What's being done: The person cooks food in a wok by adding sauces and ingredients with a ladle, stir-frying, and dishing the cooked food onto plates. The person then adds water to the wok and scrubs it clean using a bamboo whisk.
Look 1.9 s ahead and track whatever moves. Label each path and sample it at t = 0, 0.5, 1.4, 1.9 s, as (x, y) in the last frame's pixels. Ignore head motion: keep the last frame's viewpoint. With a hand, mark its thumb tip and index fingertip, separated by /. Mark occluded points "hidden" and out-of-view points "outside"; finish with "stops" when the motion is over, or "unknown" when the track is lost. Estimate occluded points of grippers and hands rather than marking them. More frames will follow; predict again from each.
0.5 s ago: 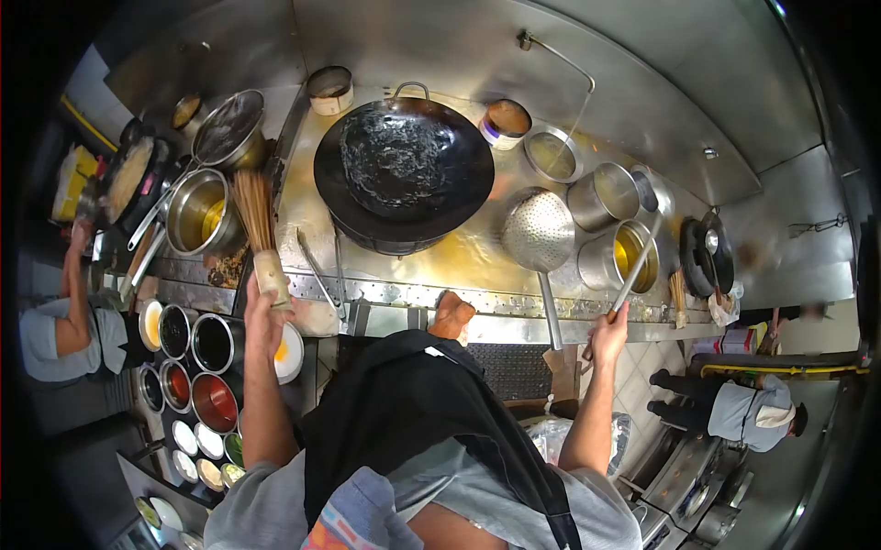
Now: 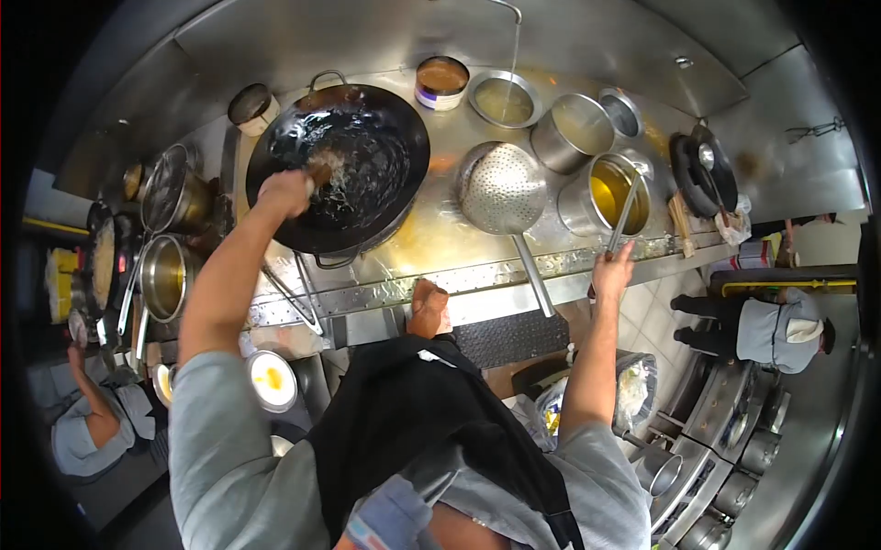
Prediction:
bamboo whisk: (311, 177) (329, 171) (326, 189) (327, 200)
left hand: (301, 202)/(302, 192) (325, 201)/(323, 197) (319, 216)/(317, 210) (315, 222)/(314, 210)
right hand: (603, 258)/(628, 242) (404, 285)/(403, 241) (331, 272)/(337, 274) (333, 271)/(341, 272)

